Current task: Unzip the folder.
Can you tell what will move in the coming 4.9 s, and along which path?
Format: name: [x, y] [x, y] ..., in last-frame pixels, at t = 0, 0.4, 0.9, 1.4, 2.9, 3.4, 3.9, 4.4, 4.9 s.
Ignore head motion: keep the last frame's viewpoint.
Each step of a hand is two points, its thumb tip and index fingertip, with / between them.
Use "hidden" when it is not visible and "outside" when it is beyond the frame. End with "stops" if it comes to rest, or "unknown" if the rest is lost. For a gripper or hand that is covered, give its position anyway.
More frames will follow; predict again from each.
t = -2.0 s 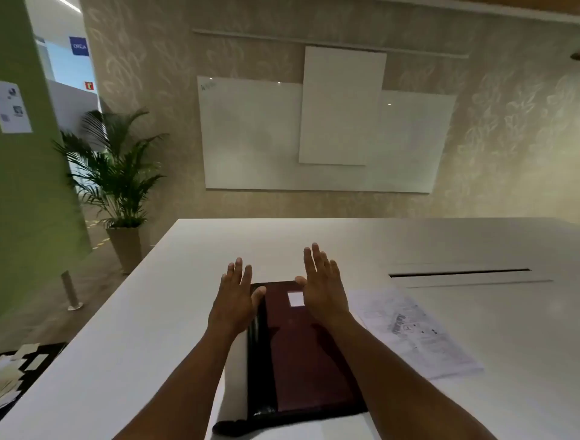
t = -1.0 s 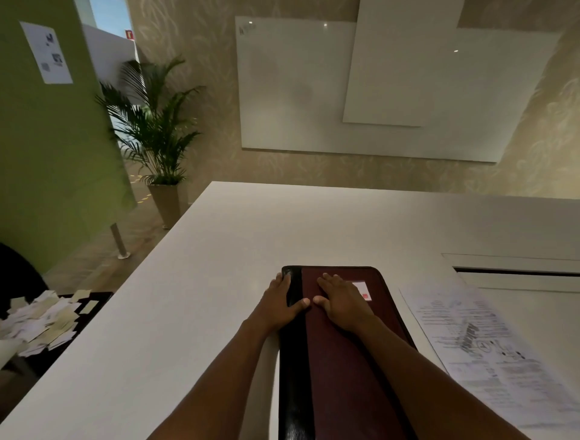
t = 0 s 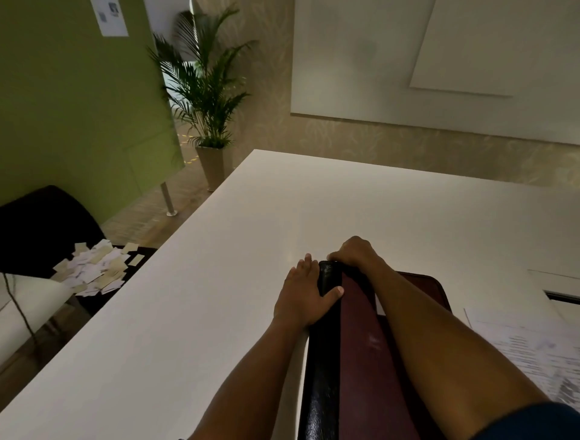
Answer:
maroon and black zip folder: [372, 363] [369, 359] [373, 359] [388, 368] [399, 386] [397, 388] [397, 394] [408, 423] outside
left hand: [340, 286]/[315, 257] [341, 287]/[318, 257] [341, 289]/[321, 257] [341, 288]/[320, 258] [369, 297]/[346, 270] [369, 330]/[344, 295] [368, 374]/[341, 328] [364, 424]/[333, 366] outside/[330, 416]
right hand: [328, 259]/[343, 262] [326, 264]/[342, 259] [366, 266]/[370, 261] [430, 277]/[437, 277] [474, 323]/[462, 318] [484, 364]/[472, 366] [510, 438]/outside outside outside

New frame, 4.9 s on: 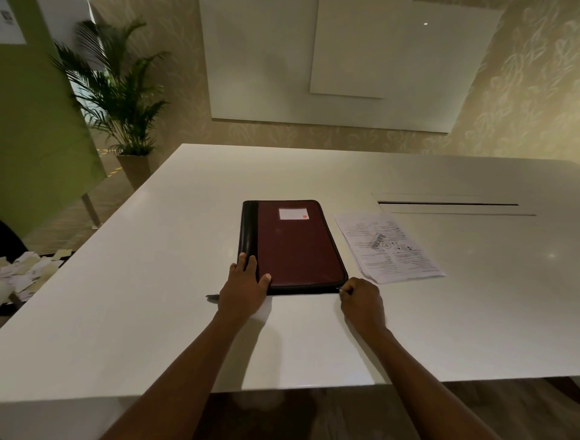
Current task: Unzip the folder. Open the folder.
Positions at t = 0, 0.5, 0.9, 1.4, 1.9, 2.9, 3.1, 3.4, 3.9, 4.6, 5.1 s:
maroon and black zip folder: [289, 245] [290, 247] [289, 246] [289, 245] [290, 246] [289, 241] [289, 240] [288, 240] [284, 242] [287, 245] [287, 232]
left hand: [266, 273]/[251, 255] [259, 286]/[259, 283] [266, 300]/[266, 299] [259, 292]/[261, 293] [240, 298]/[242, 301] [217, 300]/[224, 291] [228, 299]/[223, 295] [238, 268]/[237, 271] [261, 254]/[253, 238] [273, 243]/[255, 227] [278, 218]/[273, 208]
right hand: [349, 296]/[342, 300] [302, 298]/[298, 304] [271, 298]/[271, 311] [284, 283]/[278, 299] [288, 283]/[279, 295] [306, 277]/[299, 288] [308, 278]/[299, 288] [315, 273]/[306, 281] [328, 254]/[333, 247] [330, 248]/[336, 252] [324, 211]/[328, 218]

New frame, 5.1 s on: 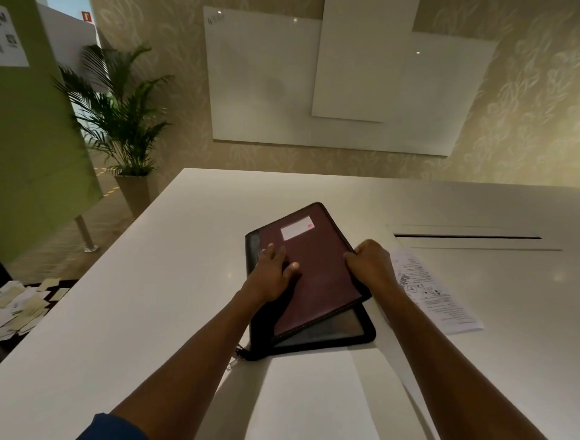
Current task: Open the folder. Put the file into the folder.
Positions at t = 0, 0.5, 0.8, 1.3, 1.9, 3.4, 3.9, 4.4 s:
maroon and black zip folder: [305, 279] [293, 285] [278, 286] [245, 288] [245, 294] [239, 295] stops
left hand: [295, 262]/[287, 248] [294, 188]/[292, 206] [256, 191]/[251, 192] [178, 212]/[178, 213] [166, 267]/[155, 257] [339, 270]/[332, 261] [384, 278]/[374, 278] [386, 275]/[387, 278]
right hand: [348, 255]/[354, 264] [300, 201]/[295, 210] [273, 201]/[265, 206] [311, 275]/[320, 269] [319, 293]/[333, 280] [391, 277]/[399, 261] [428, 283]/[435, 274] [428, 286]/[436, 286]

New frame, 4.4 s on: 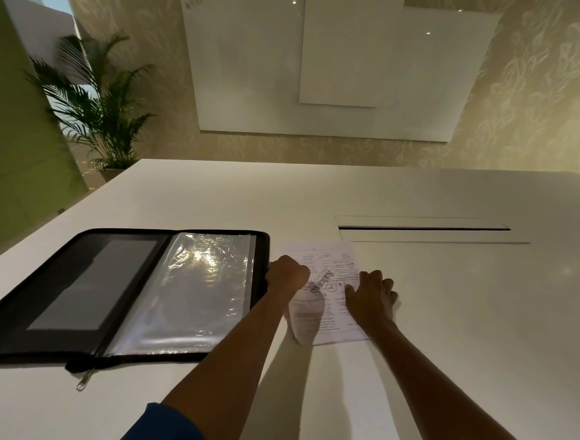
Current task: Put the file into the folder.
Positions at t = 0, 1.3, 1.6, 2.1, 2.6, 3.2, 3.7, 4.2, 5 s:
stack of printed papers: [328, 290] [333, 275] [331, 235] [325, 239] [332, 232] [339, 235] [304, 205] [305, 210] [317, 231]
left hand: [298, 274]/[295, 277] [313, 259]/[311, 256] [307, 230]/[308, 223] [303, 238]/[299, 228] [310, 247]/[310, 238] [308, 247]/[312, 244] [294, 230]/[298, 226] [265, 230]/[273, 234] [269, 271]/[249, 253]
right hand: [349, 285]/[361, 285] [351, 277]/[366, 272] [356, 242]/[360, 239] [350, 244]/[353, 236] [353, 252]/[356, 244] [354, 259]/[355, 251] [340, 250]/[338, 242] [328, 243]/[331, 229] [338, 258]/[342, 247]

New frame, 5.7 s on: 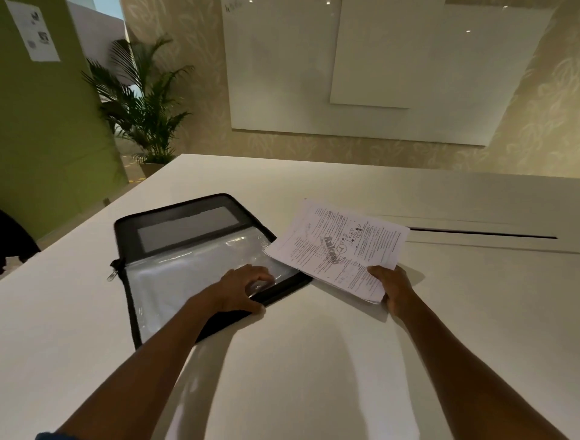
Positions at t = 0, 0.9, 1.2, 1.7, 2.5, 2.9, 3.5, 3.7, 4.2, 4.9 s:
maroon and black zip folder: [195, 259] [191, 270] stops
stack of printed papers: [340, 249] [340, 254] [343, 251] [340, 247] [322, 254] [324, 259] [327, 259] [325, 257] [325, 269] [312, 269]
left hand: [263, 311]/[271, 281] [244, 290]/[245, 285] [270, 268]/[254, 254] [255, 260]/[249, 259] [256, 252]/[251, 259] [265, 258]/[255, 262] [265, 259]/[258, 261] [261, 252]/[252, 257] [259, 251]/[254, 255] [262, 246]/[256, 251]
right hand: [369, 272]/[370, 260] [371, 275]/[373, 263] [373, 270]/[376, 260] [370, 265]/[372, 254] [353, 263]/[352, 251] [356, 266]/[352, 256] [360, 266]/[352, 257] [361, 262]/[354, 255] [354, 269]/[356, 266] [298, 242]/[299, 234]

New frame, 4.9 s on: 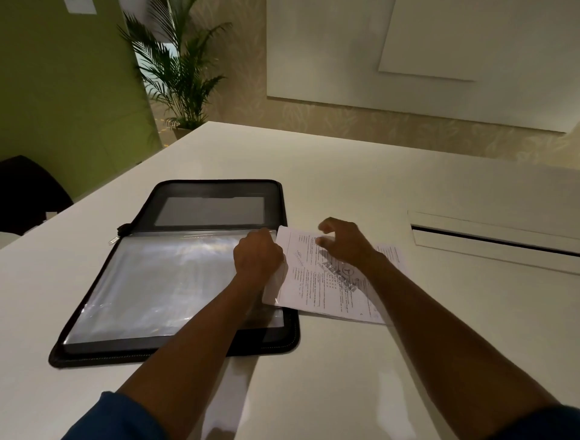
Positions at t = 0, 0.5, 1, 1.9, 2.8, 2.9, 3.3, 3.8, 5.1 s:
stack of printed papers: [331, 275] [324, 280] [326, 280] [329, 281] [323, 276] [322, 276] [327, 274] [334, 276] [312, 273]
left hand: [274, 241]/[267, 245] [274, 237]/[265, 240] [274, 226]/[269, 233] [272, 233]/[266, 239] [273, 229]/[266, 235] [272, 230]/[265, 235] [281, 254]/[266, 246] [281, 277]/[266, 265] [256, 276]/[250, 255]
right hand: [318, 241]/[321, 230] [291, 230]/[293, 232] [287, 231]/[289, 231] [284, 232]/[284, 233] [272, 235]/[280, 227] [273, 235]/[280, 226] [276, 231]/[283, 228] [297, 231]/[306, 223] [372, 266]/[387, 273]

